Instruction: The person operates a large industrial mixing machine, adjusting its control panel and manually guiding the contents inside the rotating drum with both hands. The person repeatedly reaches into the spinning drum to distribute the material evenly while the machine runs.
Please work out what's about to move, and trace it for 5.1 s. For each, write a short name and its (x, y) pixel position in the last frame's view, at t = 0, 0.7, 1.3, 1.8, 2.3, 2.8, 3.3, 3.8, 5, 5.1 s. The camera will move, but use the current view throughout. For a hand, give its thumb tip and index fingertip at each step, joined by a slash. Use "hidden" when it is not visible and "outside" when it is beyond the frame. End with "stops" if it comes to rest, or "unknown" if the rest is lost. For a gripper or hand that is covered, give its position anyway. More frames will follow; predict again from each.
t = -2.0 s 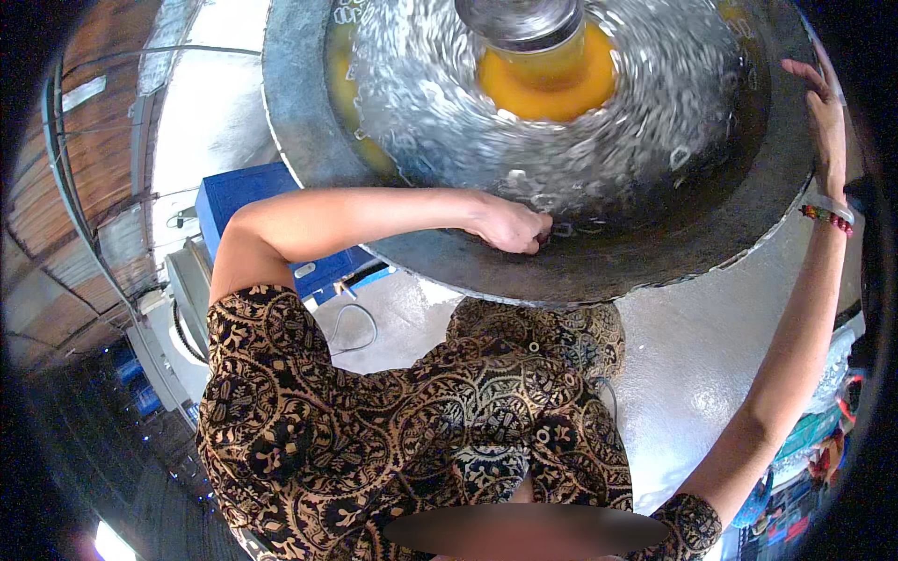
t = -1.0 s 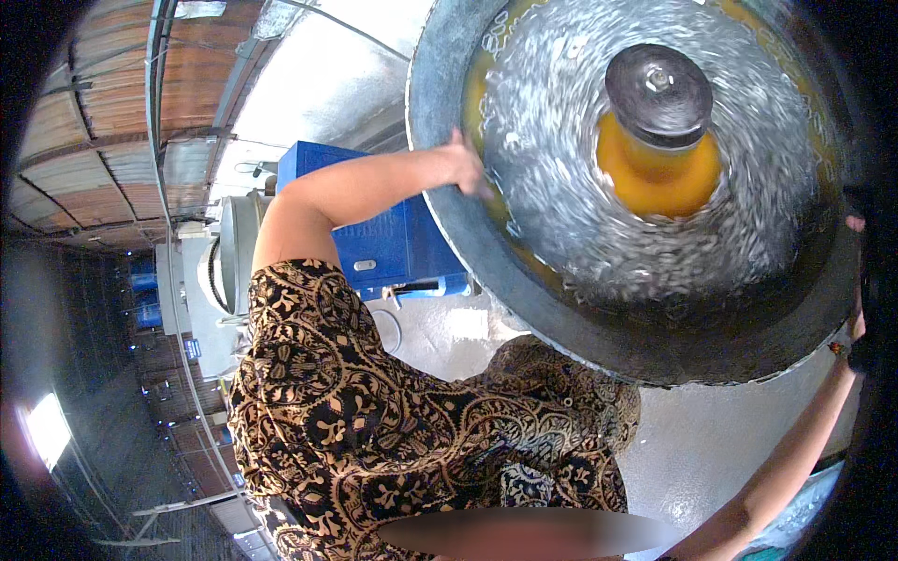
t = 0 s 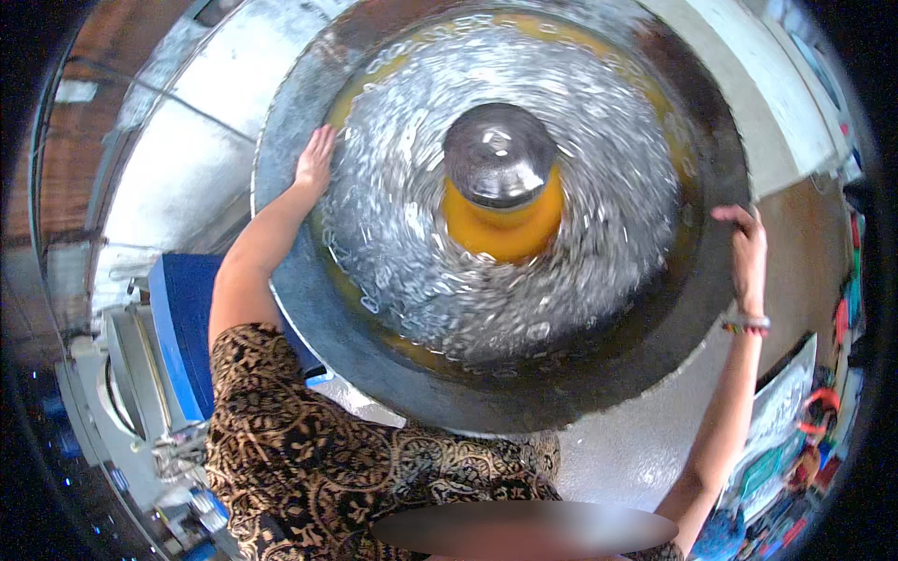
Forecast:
mass of small silver metal rings: (502, 203) (506, 215) (500, 193) (496, 192) (492, 203) (496, 193) (487, 227) (499, 235) stops
left hand: (326, 167)/(333, 140) (469, 361)/(457, 356) (688, 175)/(684, 168) (672, 166)/(667, 127) (628, 234)/(643, 215) (568, 278)/(571, 270) (319, 196)/(304, 172) (347, 301)/(337, 275) (491, 395)/(498, 370) (500, 395)/(503, 374)
right hand: (739, 240)/(722, 215) (726, 218)/(711, 199) (728, 230)/(711, 209) (724, 240)/(708, 212) (729, 232)/(712, 210) (726, 215)/(713, 203) (737, 214)/(717, 192) (732, 216)/(713, 196) (752, 216)/(731, 188) (746, 217)/(726, 189)

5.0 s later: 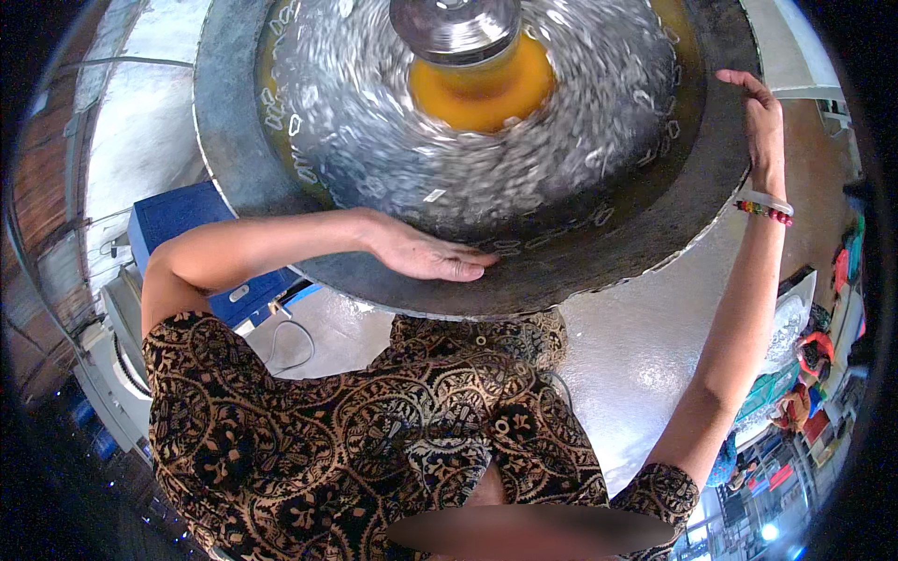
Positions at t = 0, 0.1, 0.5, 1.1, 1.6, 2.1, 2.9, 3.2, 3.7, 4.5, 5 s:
mass of small silver metal rings: (474, 119) (475, 117) (476, 83) (484, 93) (491, 97) stops
left hand: (476, 274)/(486, 259) (488, 279)/(493, 265) (647, 197)/(648, 165) (470, 178)/(460, 162) (309, 79)/(276, 86) (296, 94)/(294, 83) (296, 102)/(293, 90) (291, 102)/(289, 89) (288, 102)/(268, 83) (277, 108)/(275, 97) (271, 115)/(257, 100)
right hand: (746, 105)/(722, 77) (740, 107)/(716, 78) (738, 99)/(716, 77) (727, 116)/(709, 97) (734, 107)/(735, 72) (715, 110)/(713, 85) (706, 99)/(702, 91) (710, 93)/(705, 86) (713, 93)/(707, 86) (716, 99)/(709, 86) (708, 105)/(720, 68)

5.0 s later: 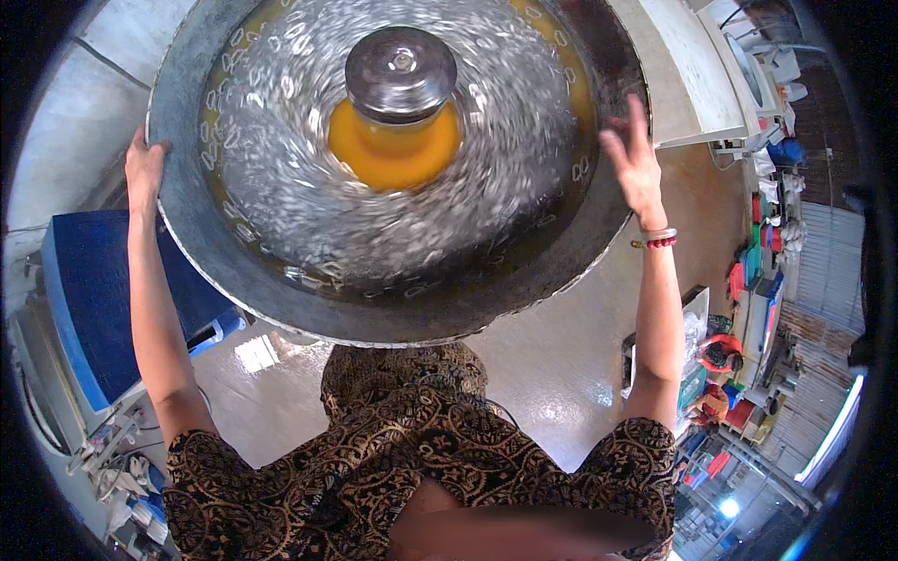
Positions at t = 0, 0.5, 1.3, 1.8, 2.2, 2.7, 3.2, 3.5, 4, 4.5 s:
mass of small silver metal rings: (396, 140) (385, 183) (377, 197) (370, 162) (373, 147) (367, 129) (382, 108) (378, 105) (382, 99) (391, 98)
right hand: (604, 143)/(623, 108) (572, 192)/(568, 166) (475, 299)/(480, 288) (356, 300)/(354, 287) (279, 275)/(296, 255) (231, 206)/(240, 202) (208, 114)/(202, 129) (206, 97)/(193, 116) (208, 80)/(207, 96) (219, 77)/(236, 70)

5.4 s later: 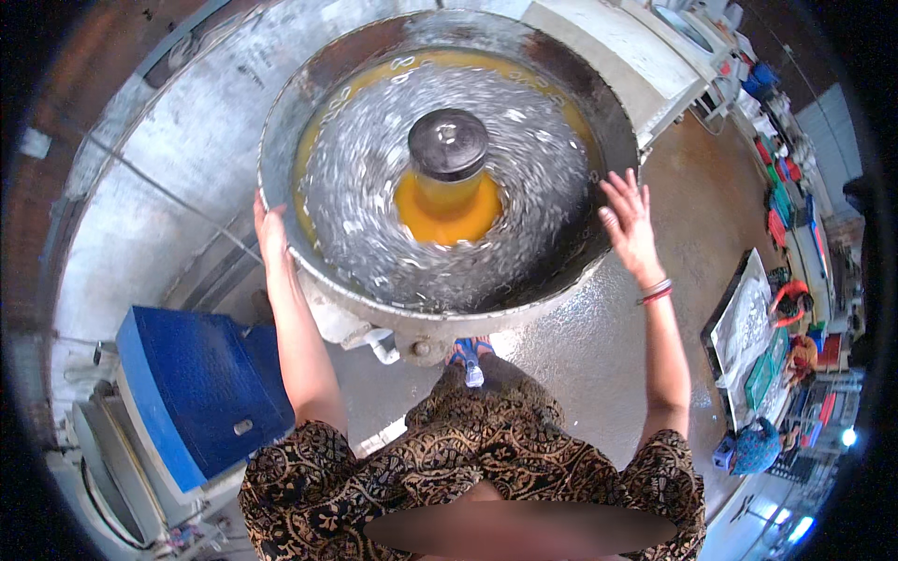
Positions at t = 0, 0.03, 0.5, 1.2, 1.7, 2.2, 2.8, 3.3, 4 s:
mass of small silver metal rings: (446, 189) (446, 189) (446, 189) (446, 189) (446, 189) (446, 189) (457, 221) (486, 240) (476, 213)
left hand: (282, 209)/(264, 188) (282, 208)/(262, 187) (271, 208)/(253, 189) (498, 197)/(503, 211) (543, 216)/(542, 228) (528, 217)/(523, 231) (395, 249)/(387, 232) (434, 350)/(418, 342) (542, 341)/(534, 341)
right hand: (601, 212)/(601, 185) (596, 216)/(596, 189) (590, 235)/(587, 234) (560, 219)/(559, 209) (555, 213)/(556, 223) (554, 213)/(555, 225) (577, 222)/(571, 225) (630, 250)/(608, 241) (620, 267)/(604, 257)

